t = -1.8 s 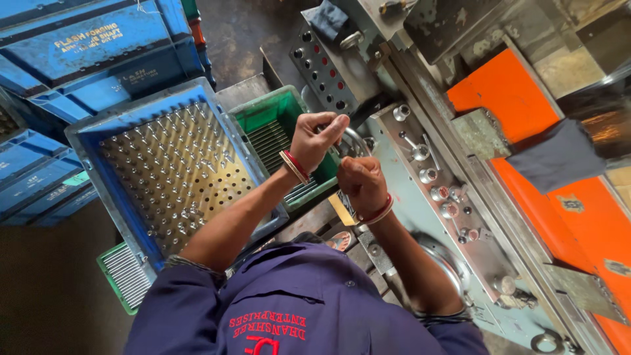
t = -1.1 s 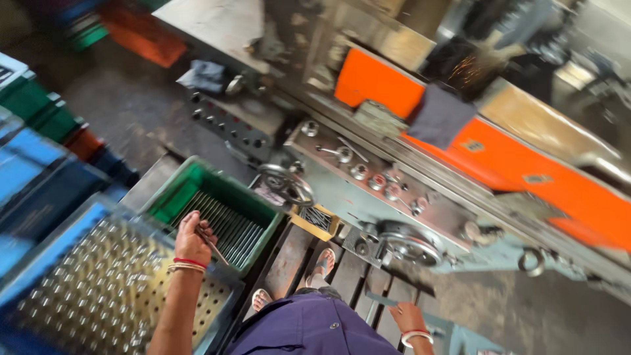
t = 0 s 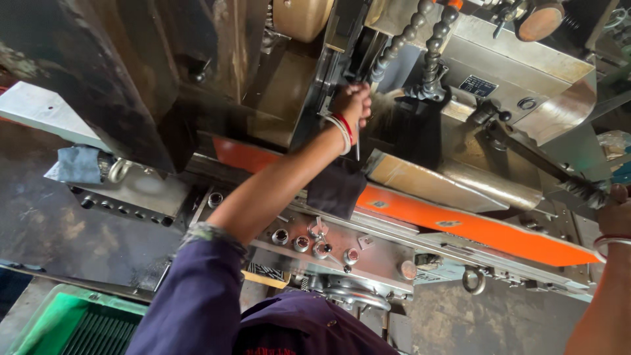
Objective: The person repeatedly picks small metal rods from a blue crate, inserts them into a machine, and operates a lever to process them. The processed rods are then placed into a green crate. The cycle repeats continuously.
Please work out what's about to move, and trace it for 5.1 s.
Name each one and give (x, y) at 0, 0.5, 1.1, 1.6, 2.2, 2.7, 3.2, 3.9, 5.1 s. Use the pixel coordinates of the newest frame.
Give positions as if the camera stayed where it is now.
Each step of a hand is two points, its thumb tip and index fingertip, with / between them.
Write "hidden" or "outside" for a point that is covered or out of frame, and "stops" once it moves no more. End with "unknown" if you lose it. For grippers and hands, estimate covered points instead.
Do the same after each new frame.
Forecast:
small steel rod: (358, 144) hidden hidden hidden (390, 129) (383, 131) (383, 128) (389, 127) (380, 92)
small steel rod: hidden hidden hidden hidden (397, 98) (391, 98) (389, 96) hidden (374, 100)
small metal clamp collar: hidden hidden hidden hidden hidden (363, 91) (361, 86) hidden (345, 103)
left hand: (370, 83)/(370, 85) (388, 127)/(388, 126) (385, 132)/(384, 132) (384, 120)/(385, 121) (383, 76)/(389, 89) (381, 75)/(383, 89) (369, 72)/(384, 81) (369, 90)/(374, 100) (358, 82)/(360, 80)
right hand: (613, 175)/(610, 189) (604, 173)/(604, 200) (601, 174)/(597, 187) (604, 172)/(601, 185) (612, 187)/(614, 214) (612, 194)/(612, 217) (613, 189)/(611, 209) (599, 187)/(597, 208) (606, 187)/(603, 206)

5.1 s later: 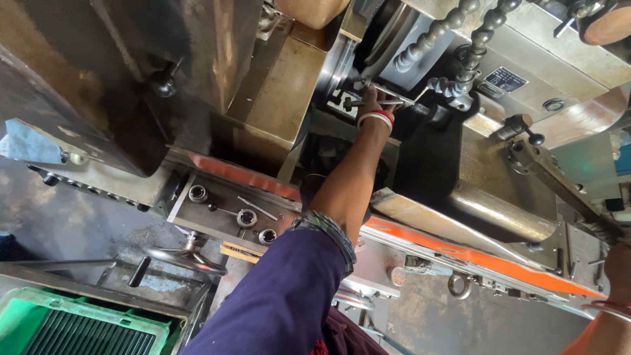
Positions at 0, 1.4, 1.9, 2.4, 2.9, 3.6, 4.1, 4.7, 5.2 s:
small steel rod: (385, 103) (388, 98) (207, 205) outside outside outside hidden hidden hidden
small metal clamp collar: (350, 103) (385, 86) (209, 198) outside outside hidden hidden outside outside
small ball-tipped control lever: (231, 213) hidden (227, 222) (225, 228) stops
left hand: (368, 80)/(370, 76) (402, 116)/(402, 92) (47, 229)/(53, 226) outside/(1, 332) outside outside outside outside outside
right hand: (621, 232)/(611, 248) (307, 264)/(304, 255) (188, 261)/(190, 230) (22, 316)/(38, 336) outside outside outside outside outside

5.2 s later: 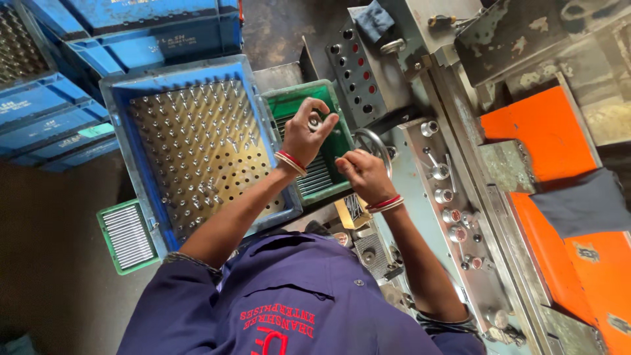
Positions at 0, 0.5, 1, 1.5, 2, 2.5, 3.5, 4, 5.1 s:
small steel rod: (314, 121) (314, 135) (322, 133) (304, 137) (295, 139) (290, 144) (481, 179) (609, 202) hidden
small metal clamp collar: (314, 121) (322, 142) (323, 133) (325, 134) hidden hidden hidden hidden hidden
left hand: (333, 118)/(324, 116) (336, 129)/(332, 144) (347, 124)/(339, 142) (327, 139)/(328, 133) (318, 159)/(315, 159) (319, 163)/(318, 162) outside outside outside
right hand: (338, 163)/(344, 166) (347, 162)/(346, 153) (339, 168)/(350, 186) (402, 203)/(401, 219) (409, 306)/(400, 320) (400, 291)/(393, 305) outside unknown

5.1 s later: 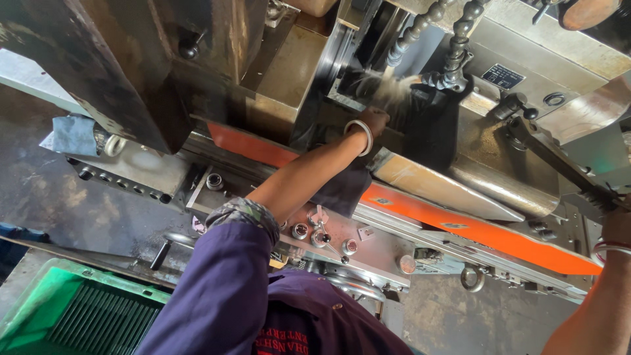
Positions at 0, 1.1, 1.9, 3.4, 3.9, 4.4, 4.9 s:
small steel rod: hidden (401, 86) (402, 85) hidden (383, 89) (383, 87) (374, 71)
small steel rod: hidden (393, 123) (388, 124) (392, 125) (391, 83) (394, 83) hidden
small metal clamp collar: hidden (373, 74) (373, 74) hidden (352, 86) (354, 86) (374, 60)
left hand: (394, 111)/(393, 112) (394, 59)/(397, 71) (396, 61)/(394, 77) (381, 80)/(381, 92) (368, 66)/(372, 65) (367, 65)/(369, 63) (395, 69)/(397, 56)
right hand: (623, 186)/(619, 192) outside/(625, 233) outside/(625, 235) (617, 202)/(610, 217) (618, 204)/(612, 217) (623, 208)/(622, 209) (313, 233)/(314, 213)

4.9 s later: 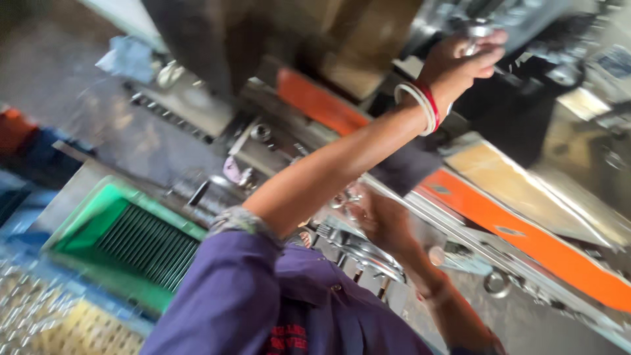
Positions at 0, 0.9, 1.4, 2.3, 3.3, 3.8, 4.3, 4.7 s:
small steel rod: (473, 44) (114, 181) (74, 203) (127, 245) hidden hidden hidden hidden
small steel rod: hidden hidden hidden hidden (41, 286) (97, 267) (77, 254) (79, 274)
small metal clamp collar: (478, 30) (119, 181) (80, 202) outside outside (78, 256) (77, 254) (81, 282)
left hand: (503, 45)/(508, 30) (119, 160)/(134, 177) (72, 181)/(92, 194) (0, 277)/(14, 287) outside/(31, 304) (65, 244)/(80, 240) (87, 240)/(83, 237) (90, 255)/(113, 264)
right hand: (354, 209)/(359, 189) (142, 174)/(149, 191) (111, 189)/(121, 210) (136, 235)/(136, 232) (61, 287)/(78, 284) (102, 280)/(121, 272) (145, 294)/(162, 283) (124, 295)/(119, 285)

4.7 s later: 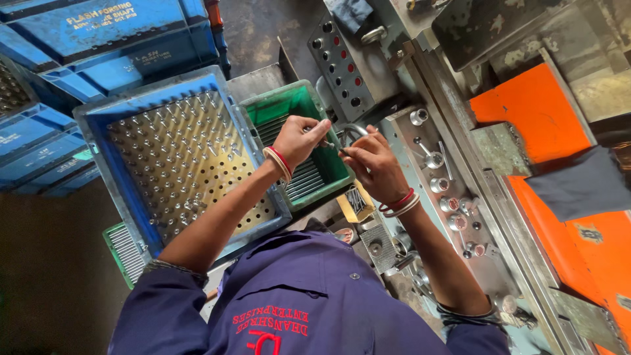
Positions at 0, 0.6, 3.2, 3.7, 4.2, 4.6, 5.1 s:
small steel rod: (308, 130) (319, 132) hidden hidden hidden (608, 190) (617, 187)
left hand: (331, 120)/(327, 139) (342, 123)/(332, 146) outside outside outside outside outside
right hand: (346, 160)/(344, 151) (348, 165)/(359, 189) outside outside unknown

